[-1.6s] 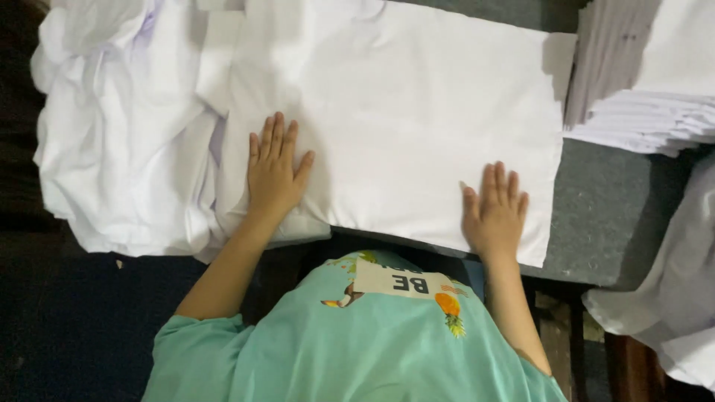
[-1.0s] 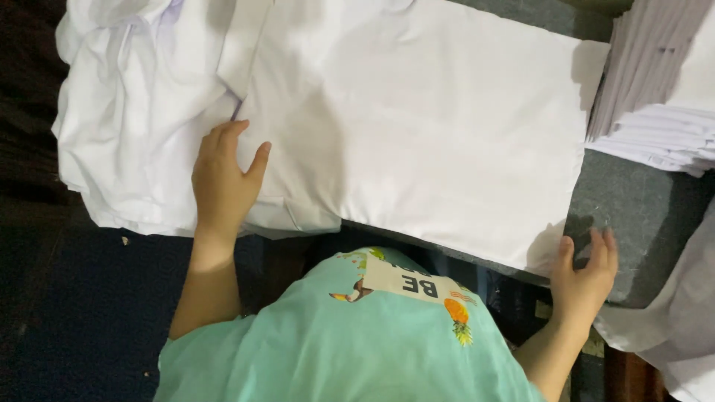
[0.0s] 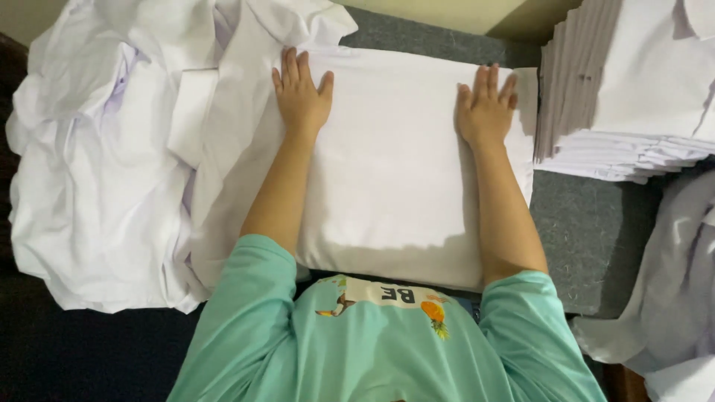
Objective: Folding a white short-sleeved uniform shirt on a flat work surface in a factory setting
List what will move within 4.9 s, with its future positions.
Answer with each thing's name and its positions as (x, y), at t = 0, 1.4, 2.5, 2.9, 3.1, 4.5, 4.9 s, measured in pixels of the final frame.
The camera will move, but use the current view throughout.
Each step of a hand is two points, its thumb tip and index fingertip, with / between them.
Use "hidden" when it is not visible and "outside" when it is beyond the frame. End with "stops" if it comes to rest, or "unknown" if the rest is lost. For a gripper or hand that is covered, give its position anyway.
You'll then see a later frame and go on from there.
white short-sleeved uniform shirt: (374, 162) (374, 162) (374, 162) (374, 162) (374, 162) (358, 186) (357, 186)
left hand: (328, 72)/(305, 52) (299, 186)/(295, 176) (307, 250)/(311, 239) (202, 238)/(179, 230) (208, 248)/(176, 240) (202, 265)/(194, 261) (223, 327)/(230, 317)
right hand: (465, 84)/(486, 67) (507, 215)/(545, 196) (412, 240)/(414, 242) (594, 262)/(620, 251) (585, 269)/(591, 263) (542, 306)/(530, 301) (538, 324)/(525, 302)

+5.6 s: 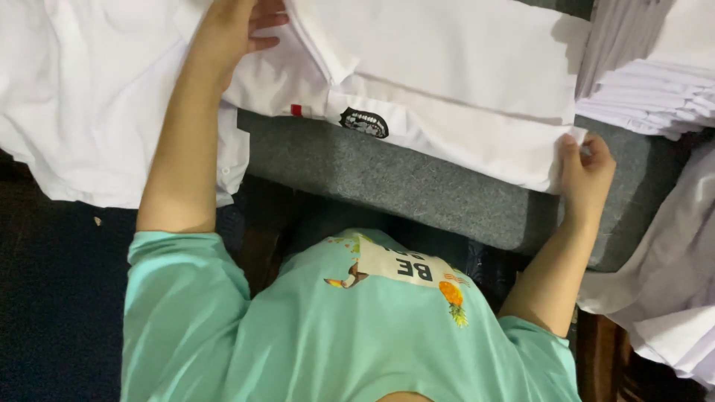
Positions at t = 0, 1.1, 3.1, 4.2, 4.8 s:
white short-sleeved uniform shirt: (397, 61) (394, 110) (399, 107) (409, 108) (409, 108)
left hand: outside (225, 127)/(220, 135) outside (376, 197)/(378, 156) (344, 170)/(347, 136)
right hand: (572, 141)/(569, 147) (566, 215)/(565, 220) (562, 105)/(568, 127) (388, 211)/(389, 175) (492, 205)/(501, 175)

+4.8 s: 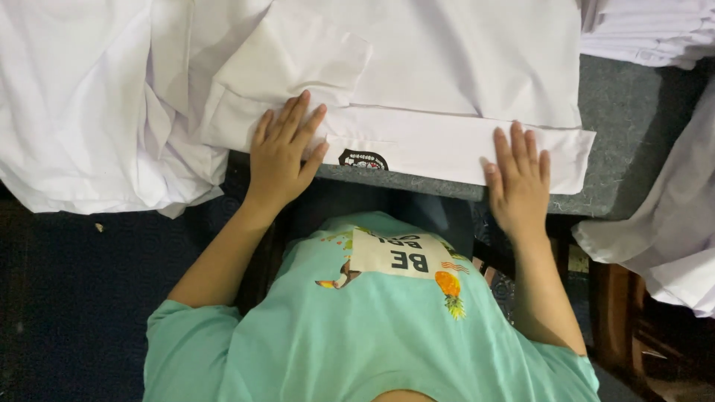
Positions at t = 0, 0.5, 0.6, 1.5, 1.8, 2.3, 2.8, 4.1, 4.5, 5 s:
left hand: (327, 145)/(325, 107) (371, 106)/(360, 103) (370, 96)/(358, 100) (296, 80)/(282, 68) (203, 134)/(188, 147) (204, 126)/(201, 149) (195, 132)/(198, 159) (313, 99)/(269, 47) stops
right hand: (488, 164)/(496, 131) (529, 132)/(542, 131) (535, 126)/(551, 136) (538, 130)/(556, 114) (419, 103)/(423, 84) (295, 22)/(321, 13) outside/(327, 3) (301, 53)/(281, 25) (284, 59)/(267, 16) (345, 6)/outside

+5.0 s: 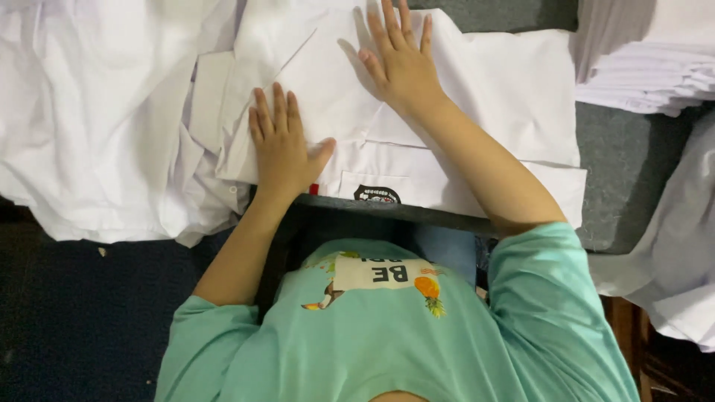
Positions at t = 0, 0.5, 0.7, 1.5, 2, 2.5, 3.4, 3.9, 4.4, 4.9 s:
left hand: (332, 141)/(289, 92) (371, 166)/(355, 121) (368, 166)/(353, 121) (241, 168)/(215, 176) (311, 135)/(305, 135) (299, 101)/(322, 100) (296, 124)/(295, 100) (294, 136)/(288, 97) (293, 146)/(278, 101) (341, 142)/(325, 108)
right hand: (362, 55)/(370, 14) (502, 191)/(514, 161) (553, 191)/(571, 168) (565, 198)/(578, 209) (472, 131)/(476, 114) (356, 82)/(372, 65) (369, 113)/(385, 113) (367, 133)/(371, 122) (368, 143)/(367, 132) (352, 150)/(350, 146)

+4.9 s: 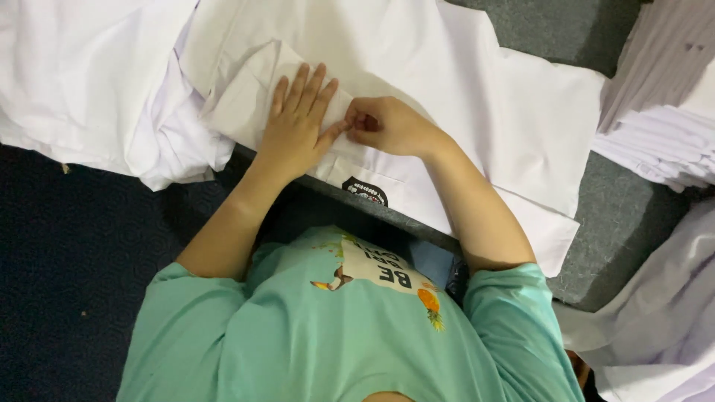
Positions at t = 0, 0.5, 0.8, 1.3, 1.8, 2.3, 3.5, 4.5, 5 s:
left hand: (343, 122)/(336, 81) (323, 110)/(299, 60) (241, 122)/(234, 107) (219, 114)/(210, 113) (213, 112)/(202, 118) (200, 114)/(199, 113) (357, 130)/(363, 101) (224, 90)/(186, 49) outside
right hand: (352, 133)/(351, 129) (358, 164)/(348, 135) (352, 157)/(349, 135) (349, 153)/(350, 135) (350, 150)/(349, 133) (351, 150)/(349, 132) (414, 215)/(428, 173) (571, 213)/(583, 212) (591, 103)/(599, 76)

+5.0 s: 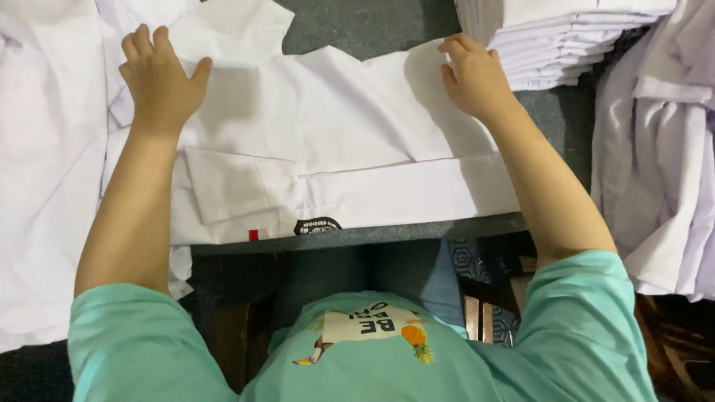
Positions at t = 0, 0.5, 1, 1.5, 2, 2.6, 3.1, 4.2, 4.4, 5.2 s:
white short-sleeved uniform shirt: (324, 145) (327, 147) (321, 156) (331, 175) (354, 195) (356, 196) (355, 184) (348, 185) stops
left hand: (207, 64)/(164, 36) (187, 48)/(178, 42) (143, 127)/(143, 104) (158, 211)/(133, 216) (185, 233)/(155, 224) (194, 146)/(174, 144) (171, 134)/(165, 111) (172, 151)/(175, 137) (174, 147)/(170, 144) (174, 137)/(184, 121)
right hand: (448, 70)/(441, 51) (448, 65)/(443, 59) (505, 81)/(499, 58) (500, 160)/(516, 158) (523, 181)/(538, 189) (521, 121)/(528, 130) (542, 102)/(550, 100) (525, 139)/(525, 140) (535, 132)/(537, 138) (514, 106)/(524, 105)

